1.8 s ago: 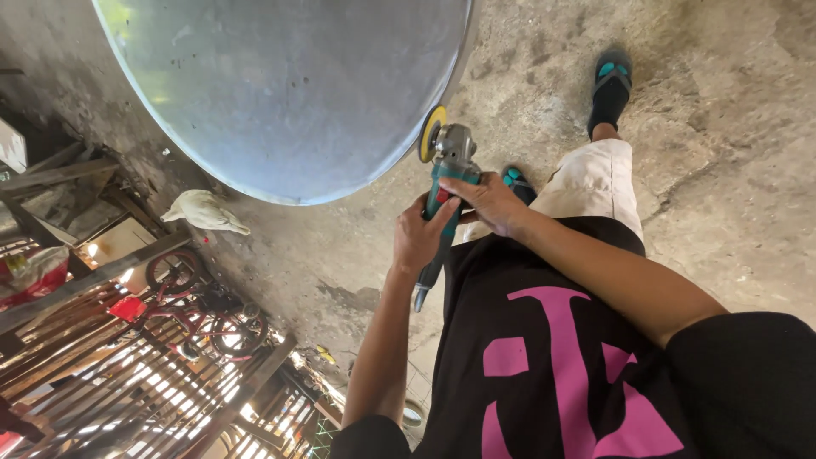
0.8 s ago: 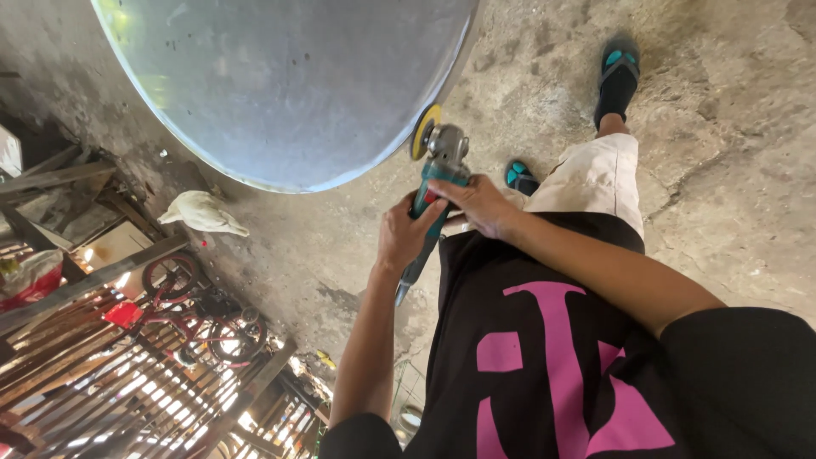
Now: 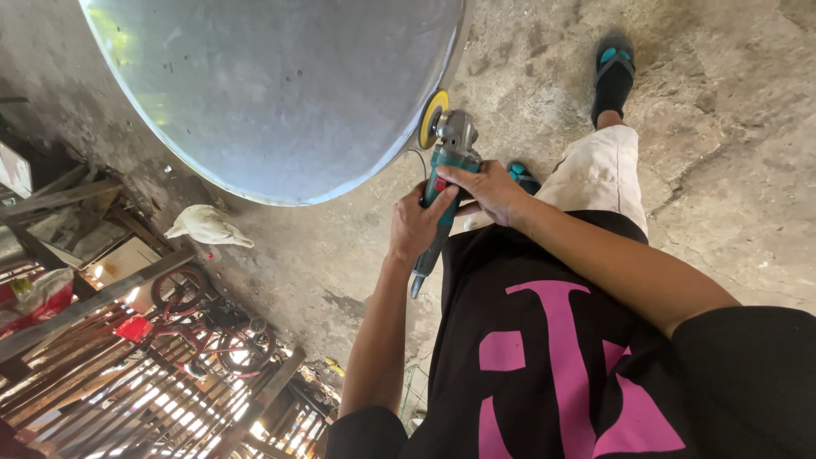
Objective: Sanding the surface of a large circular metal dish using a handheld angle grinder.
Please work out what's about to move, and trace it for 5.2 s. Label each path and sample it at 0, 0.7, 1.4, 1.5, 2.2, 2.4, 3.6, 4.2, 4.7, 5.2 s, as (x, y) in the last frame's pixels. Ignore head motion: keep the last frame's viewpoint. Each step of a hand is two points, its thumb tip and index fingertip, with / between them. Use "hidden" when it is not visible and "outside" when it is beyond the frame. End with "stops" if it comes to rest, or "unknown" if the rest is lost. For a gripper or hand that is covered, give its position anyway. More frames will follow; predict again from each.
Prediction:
teal angle grinder with yellow disc: (445, 186) (423, 222) (427, 214) (428, 215) (443, 132) (442, 121) (430, 145) (425, 114) (430, 165) (431, 152)
left hand: (452, 189)/(438, 191) (431, 225)/(420, 221) (435, 215)/(423, 209) (435, 216)/(423, 211) (449, 128)/(443, 136) (449, 116)/(444, 124) (432, 139)/(429, 146) (429, 105)/(426, 115) (435, 160)/(423, 162) (436, 146)/(429, 152)
right hand: (443, 169)/(444, 175) (419, 209)/(420, 208) (425, 200)/(426, 201) (423, 203)/(424, 203) (435, 116)/(440, 125) (435, 102)/(443, 113) (419, 129)/(426, 137) (415, 95)/(423, 105) (426, 154)/(430, 156) (424, 139)/(431, 146)

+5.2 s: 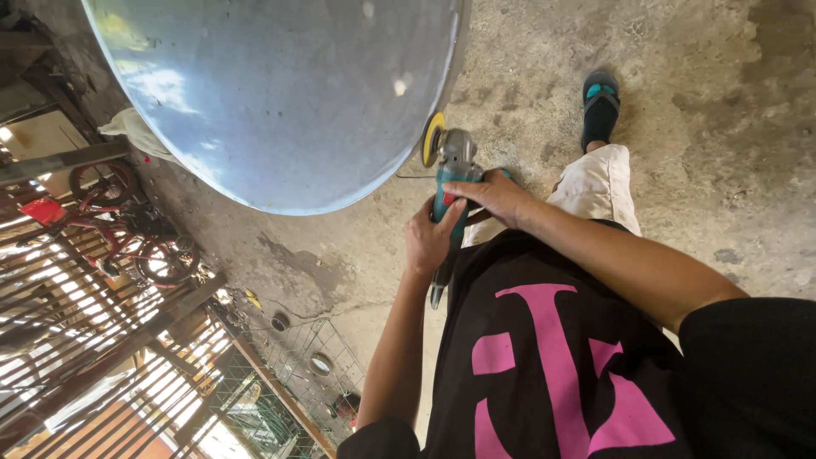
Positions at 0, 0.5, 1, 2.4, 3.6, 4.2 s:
teal angle grinder with yellow disc: (450, 201) (442, 205) (433, 232) (463, 136) (449, 140) (444, 173)
left hand: (461, 203)/(446, 198) (453, 209)/(435, 199) (443, 234)/(431, 227) (472, 135)/(459, 139) (457, 137)/(446, 142) (450, 167)/(439, 172)
right hand: (449, 189)/(448, 189) (443, 190)/(442, 189) (433, 220)/(432, 223) (458, 113)/(458, 121) (441, 121)/(444, 134) (434, 153)/(438, 162)

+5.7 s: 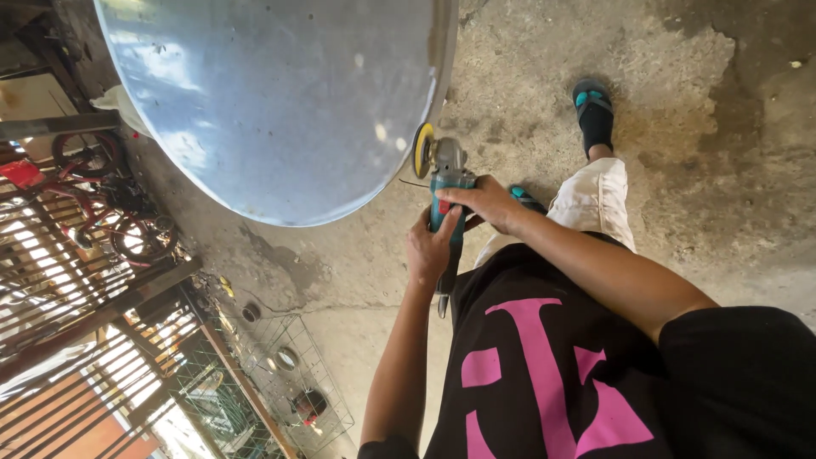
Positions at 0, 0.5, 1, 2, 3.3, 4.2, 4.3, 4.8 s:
teal angle grinder with yellow disc: (446, 209) (458, 190) (462, 101) (437, 252) (460, 221) (431, 275) (428, 280) (435, 253)
left hand: (457, 210)/(444, 209) (466, 187)/(452, 189) (471, 96)/(462, 112) (447, 255)/(433, 250) (472, 229)/(457, 228) (443, 285)/(430, 271) (440, 289)/(428, 276) (443, 258)/(431, 250)
right hand: (443, 194)/(441, 194) (450, 172)/(454, 178) (453, 81)/(457, 95) (434, 236)/(435, 242) (464, 203)/(464, 213) (437, 262)/(434, 262) (433, 267)/(430, 269) (435, 239)/(433, 241)

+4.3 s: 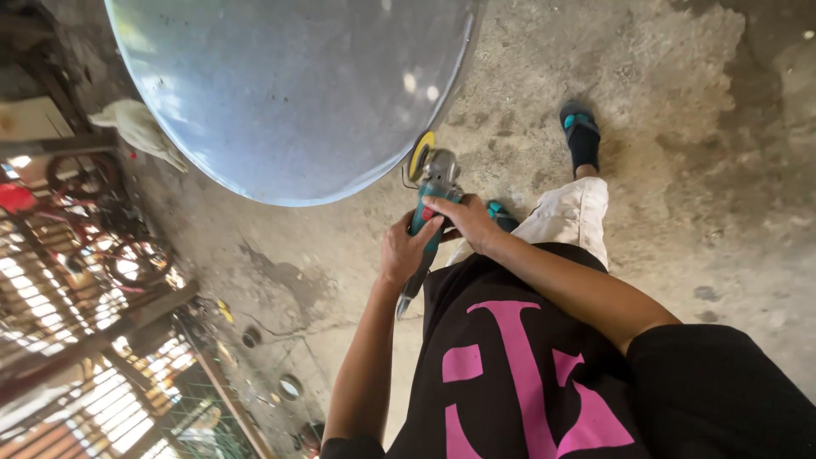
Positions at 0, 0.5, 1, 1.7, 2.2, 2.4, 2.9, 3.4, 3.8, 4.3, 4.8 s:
teal angle grinder with yellow disc: (427, 217) (434, 187) (465, 112) (447, 166) (446, 169) (446, 171) (435, 196) (447, 167) (439, 175) (456, 139) (427, 197)
left hand: (439, 220)/(426, 215) (442, 189)/(429, 189) (474, 112)/(461, 126) (455, 166)/(445, 174) (457, 167)/(445, 173) (455, 168)/(442, 173) (444, 191)/(433, 192) (455, 163)/(444, 171) (450, 170)/(439, 177) (468, 134)/(454, 147) (440, 197)/(426, 198)
right hand: (431, 199)/(429, 209) (433, 167)/(432, 178) (460, 88)/(460, 104) (445, 144)/(443, 158) (445, 146)/(446, 157) (444, 147)/(443, 161) (434, 173)/(432, 184) (445, 143)/(443, 154) (438, 152)/(436, 165) (454, 113)/(453, 124) (429, 177)/(426, 188)

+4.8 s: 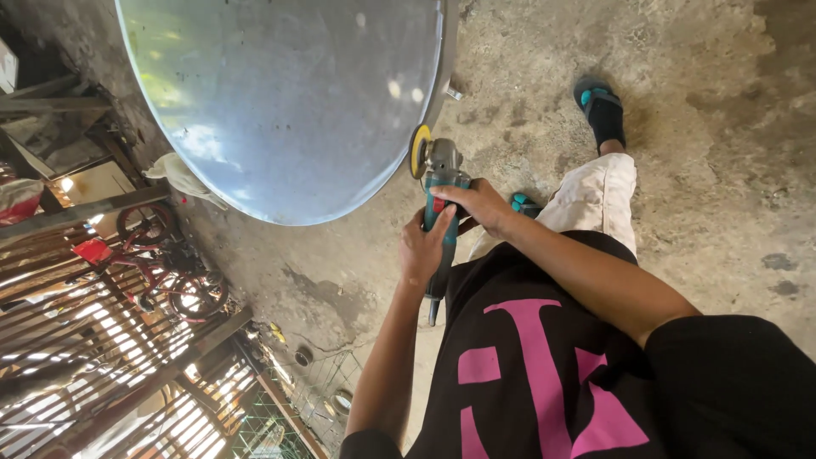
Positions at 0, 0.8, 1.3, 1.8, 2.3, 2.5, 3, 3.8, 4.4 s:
teal angle grinder with yellow disc: (441, 209) (437, 215) (452, 188) (446, 195) (455, 174) (456, 170) (439, 210) (483, 174) (468, 214)
left hand: (453, 208)/(441, 209) (447, 218)/(434, 219) (462, 193)/(448, 193) (457, 197)/(444, 202) (465, 180)/(449, 186) (468, 178)/(453, 182) (451, 215)/(439, 214) (493, 174)/(476, 176) (476, 215)/(464, 210)
right hand: (439, 189)/(440, 200) (434, 197)/(434, 206) (454, 169)/(452, 180) (448, 175)/(446, 188) (454, 157)/(453, 166) (458, 152)/(456, 166) (441, 193)/(438, 204) (483, 152)/(479, 161) (471, 192)/(465, 203)

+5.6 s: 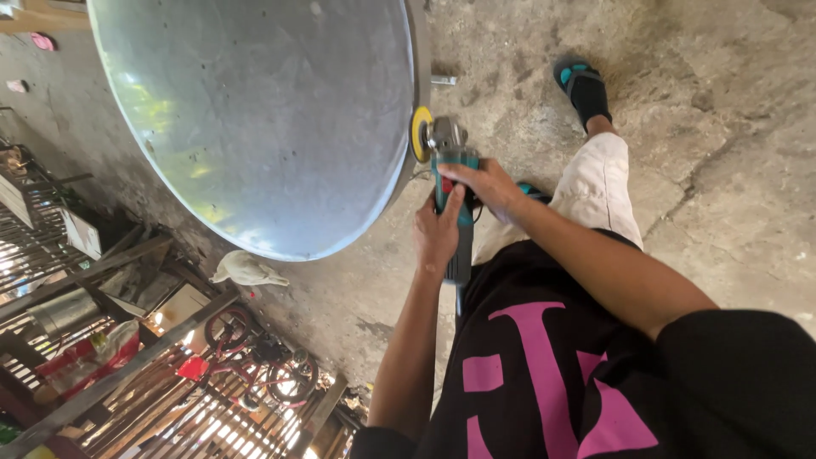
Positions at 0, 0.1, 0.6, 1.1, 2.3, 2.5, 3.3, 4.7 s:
teal angle grinder with yellow disc: (453, 191) (452, 183) (453, 193) (453, 194) (447, 190) (446, 205) (449, 200) (445, 153)
left hand: (461, 189)/(449, 193) (461, 186)/(450, 188) (460, 188)/(449, 191) (458, 189)/(448, 193) (453, 188)/(444, 192) (454, 203)/(443, 205) (456, 196)/(447, 199) (444, 148)/(443, 153)
right hand: (445, 168)/(446, 178) (444, 163)/(446, 172) (446, 169)/(447, 180) (445, 167)/(444, 179) (442, 167)/(441, 180) (442, 183)/(442, 196) (441, 177)/(442, 187) (433, 117)/(437, 137)

